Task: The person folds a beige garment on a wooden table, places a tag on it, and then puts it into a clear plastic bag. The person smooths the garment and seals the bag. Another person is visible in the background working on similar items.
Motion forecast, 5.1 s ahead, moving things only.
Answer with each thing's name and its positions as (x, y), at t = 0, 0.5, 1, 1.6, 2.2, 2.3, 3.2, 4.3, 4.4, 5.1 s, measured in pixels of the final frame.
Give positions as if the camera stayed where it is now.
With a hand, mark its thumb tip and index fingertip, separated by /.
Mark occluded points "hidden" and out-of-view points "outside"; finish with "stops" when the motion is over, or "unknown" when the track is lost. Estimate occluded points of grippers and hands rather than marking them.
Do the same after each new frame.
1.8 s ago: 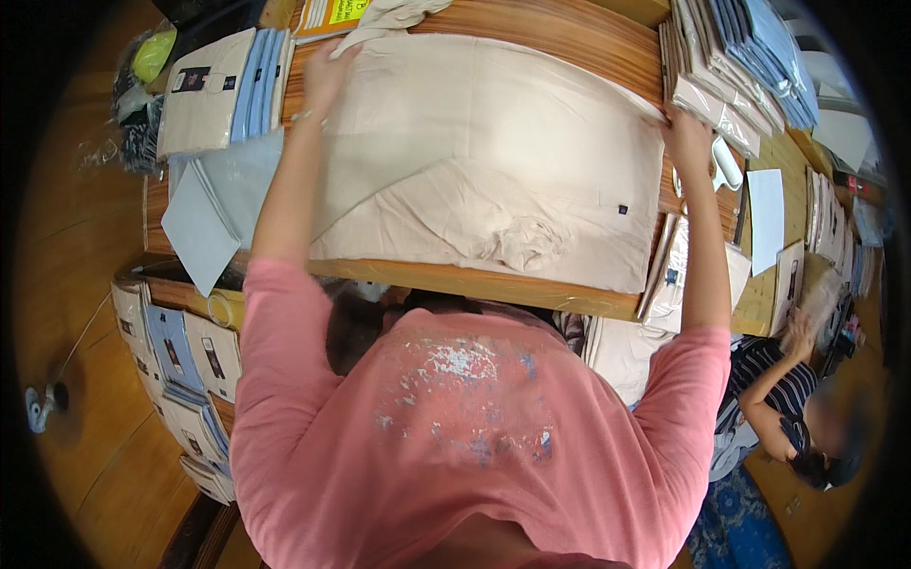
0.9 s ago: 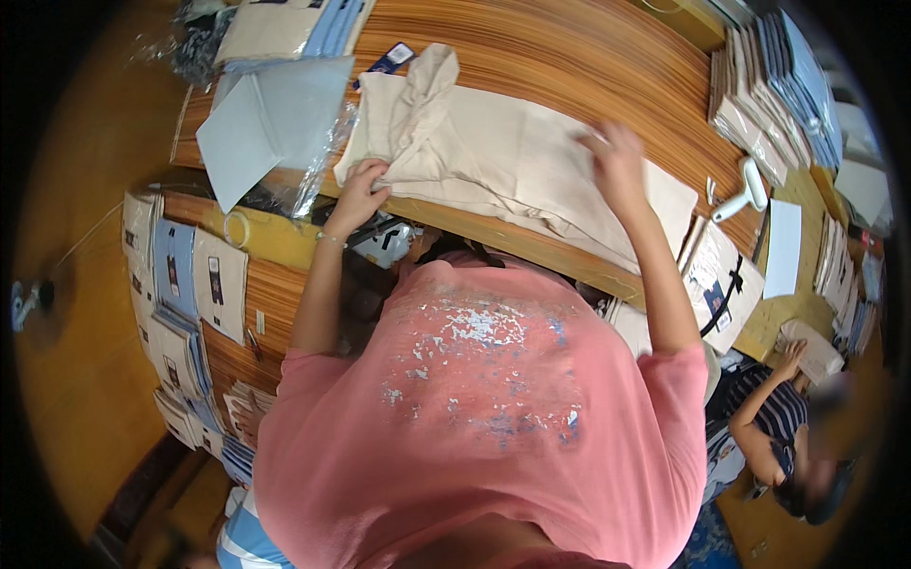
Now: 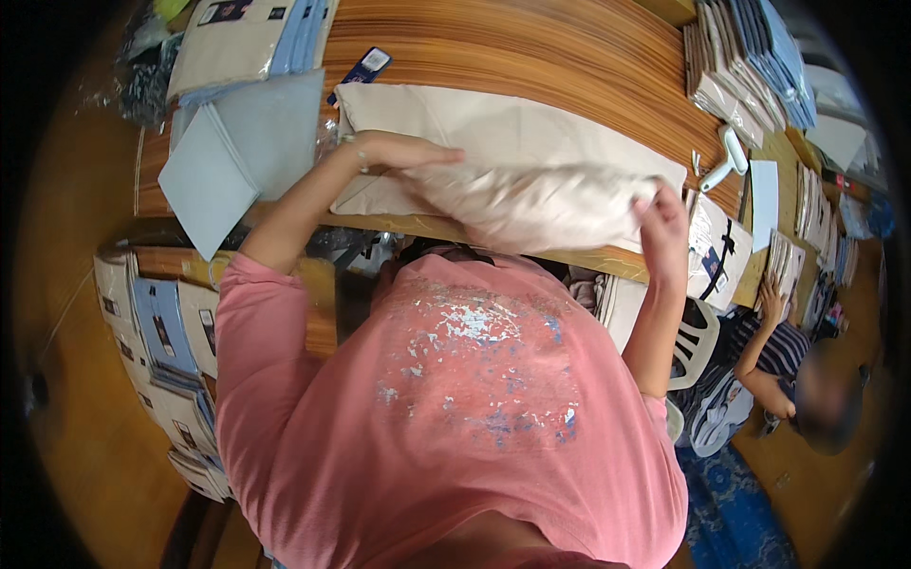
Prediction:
beige garment: (505, 171) (509, 162) (516, 166) (534, 169) (510, 168) (513, 167) (482, 157) (560, 181) stops
left hand: (456, 166)/(436, 170) (385, 111)/(378, 89) (604, 214)/(609, 170) (577, 145)/(595, 158) (564, 178)/(560, 146) (572, 180)/(578, 146) (587, 224)/(583, 181) (489, 147)/(485, 137) (490, 145)/(487, 135) (480, 131)/(478, 128)
right hand: (623, 204)/(619, 199) (636, 160)/(637, 158) (657, 205)/(673, 204) (654, 210)/(654, 163) (614, 196)/(618, 184) (614, 195)/(617, 187) (612, 153)/(586, 142) (589, 125)/(585, 129) (589, 122)/(583, 129) (593, 113)/(582, 103)

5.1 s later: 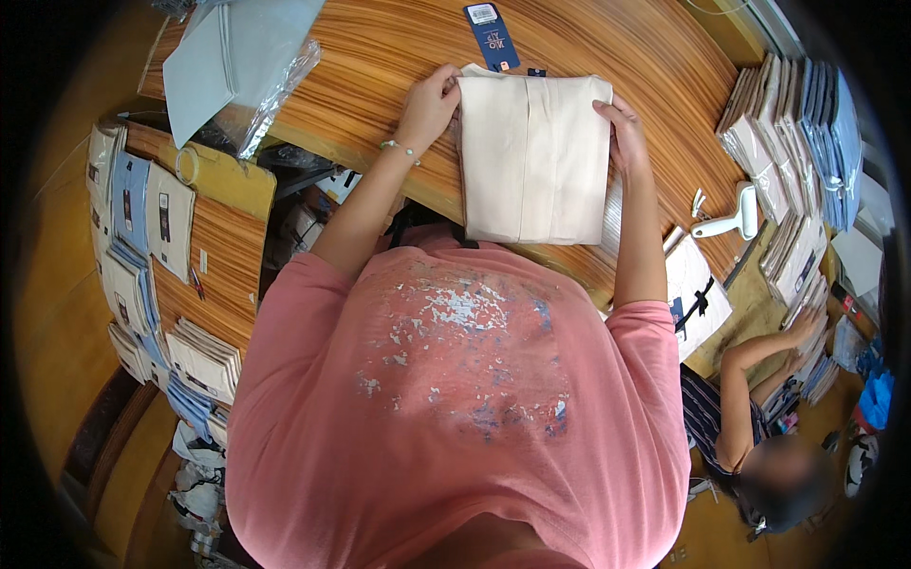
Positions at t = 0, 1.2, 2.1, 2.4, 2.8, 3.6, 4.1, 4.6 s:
beige garment: (534, 156) (531, 151) (528, 152) (514, 164) (516, 162) (509, 164) (515, 159) (521, 149)
dark blue hang tag: (491, 37) (491, 37) (574, 143) (545, 182) (541, 184) (540, 182) (540, 186) (545, 178)
left hand: (459, 85)/(461, 82) (475, 86)/(458, 71) (422, 189)/(434, 181) (416, 181)/(425, 166) (425, 189)/(425, 187) (414, 195)/(413, 175) (385, 93)/(381, 62) (290, 75)/(291, 77)
right hand: (595, 104)/(588, 91) (594, 88)/(611, 83) (563, 262)/(559, 261) (559, 256)/(559, 251) (526, 251)/(530, 252) (519, 266)/(522, 258) (561, 167)/(570, 148) (343, 95)/(346, 82)

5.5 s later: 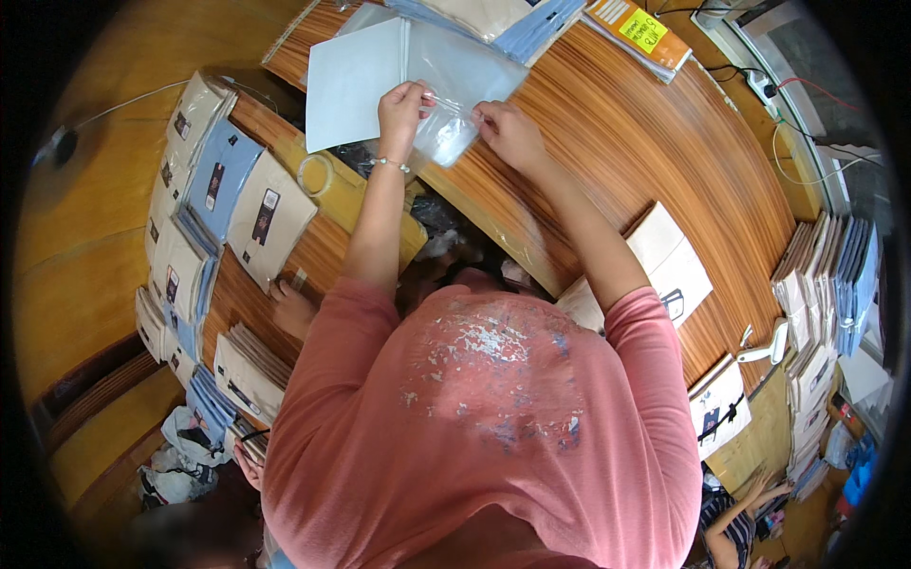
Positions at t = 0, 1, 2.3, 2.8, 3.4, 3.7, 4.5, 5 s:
clear plastic bag: (455, 97) (405, 69) (743, 199) (761, 209) (749, 204) (758, 214) (756, 238) (755, 220)
left hand: (422, 83)/(431, 93) (244, 10)/(251, 19) (753, 109)/(755, 100) (765, 121)/(768, 115) (732, 46)/(733, 36) (737, 47)/(728, 32) (763, 107)/(772, 89) (749, 93)/(761, 73)
right hand: (481, 123)/(480, 118) (505, 115)/(522, 82) (833, 218)/(830, 202) (836, 234)/(833, 214) (834, 218)/(842, 207) (843, 237)/(851, 246) (840, 272)/(841, 255) (827, 275)/(837, 259)

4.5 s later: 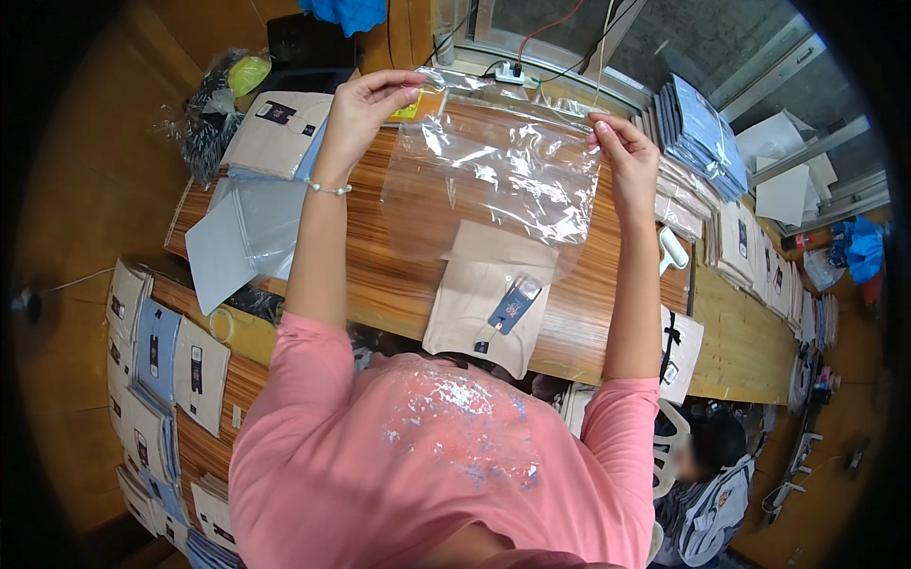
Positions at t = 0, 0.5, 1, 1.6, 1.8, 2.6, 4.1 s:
clear plastic bag: (491, 174) (478, 163) (470, 178) (480, 169) (489, 166) (464, 226) (518, 202)
left hand: (414, 93)/(419, 75) (403, 95)/(408, 73) (396, 100)/(401, 81) (395, 104)/(394, 99) (397, 112)/(398, 109) (499, 127)/(500, 106) (478, 219)/(473, 220)
right hand: (599, 124)/(591, 114) (585, 138)/(588, 120) (577, 139)/(579, 122) (577, 136)/(576, 133) (581, 134)/(575, 129) (493, 157)/(490, 146) (561, 246)/(558, 248)

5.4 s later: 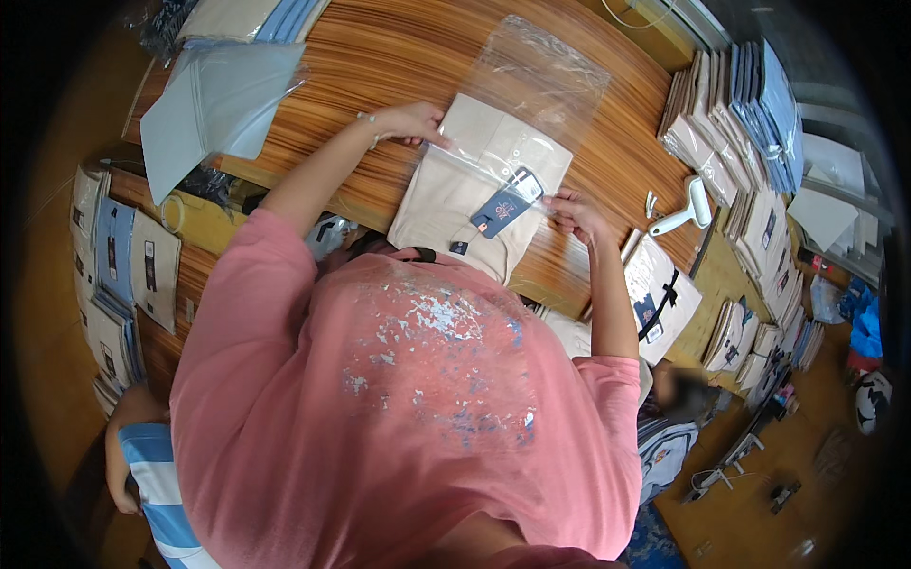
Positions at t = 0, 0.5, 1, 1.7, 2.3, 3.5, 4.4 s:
beige garment: (481, 188) (481, 188) (482, 191) (502, 121) (536, 109) (536, 111) (538, 101)
clear plastic bag: (520, 111) (484, 180) (479, 194) (497, 131) (531, 112) (529, 125) (531, 112)
dark blue hang tag: (507, 202) (507, 202) (506, 205) (530, 122) hidden hidden hidden
left hand: (447, 148)/(446, 138) (390, 236)/(387, 233) (390, 239)/(388, 241) (472, 192)/(501, 129) (491, 116)/(494, 115) (476, 204)/(486, 189) (501, 205)/(505, 169)
right hand: (546, 199)/(549, 201) (502, 281)/(503, 285) (490, 288)/(489, 293) (522, 196)/(518, 190) (519, 171)/(531, 161) (507, 183)/(505, 167) (517, 159)/(515, 132)

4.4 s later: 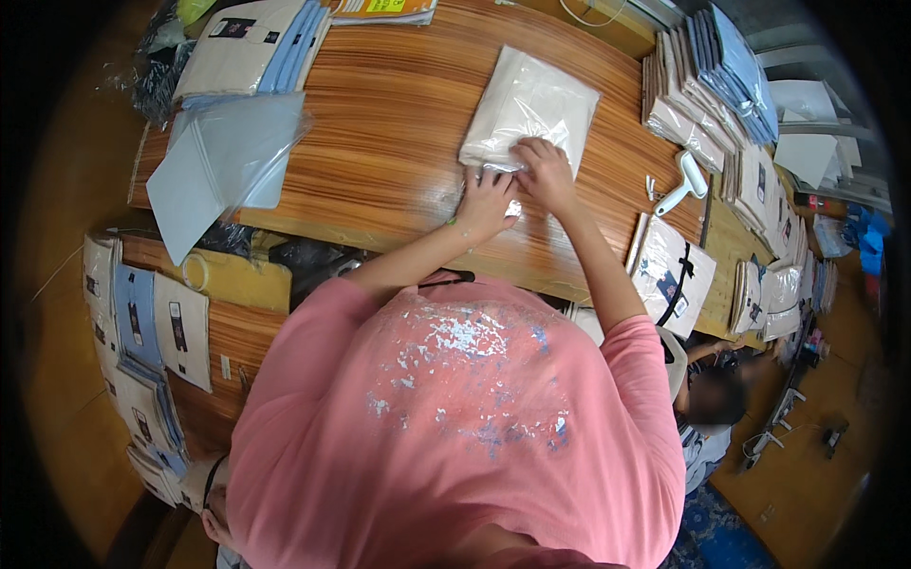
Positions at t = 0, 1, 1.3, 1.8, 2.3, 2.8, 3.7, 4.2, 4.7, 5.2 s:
clear plastic bag: (527, 125) (529, 145) (532, 140) (536, 134) (531, 134) (531, 142) stops
left hand: (516, 217)/(513, 183) (509, 193)/(528, 187) (508, 202)/(530, 191) unknown
right hand: (522, 171)/(517, 146) (459, 217)/(459, 199) (450, 209)/(450, 201) (450, 227)/(449, 218) (481, 220)/(489, 213) (486, 227)/(487, 222) (518, 237)/(517, 236) (510, 252)/(510, 246) (511, 244)/(512, 239) (497, 268)/(499, 249)

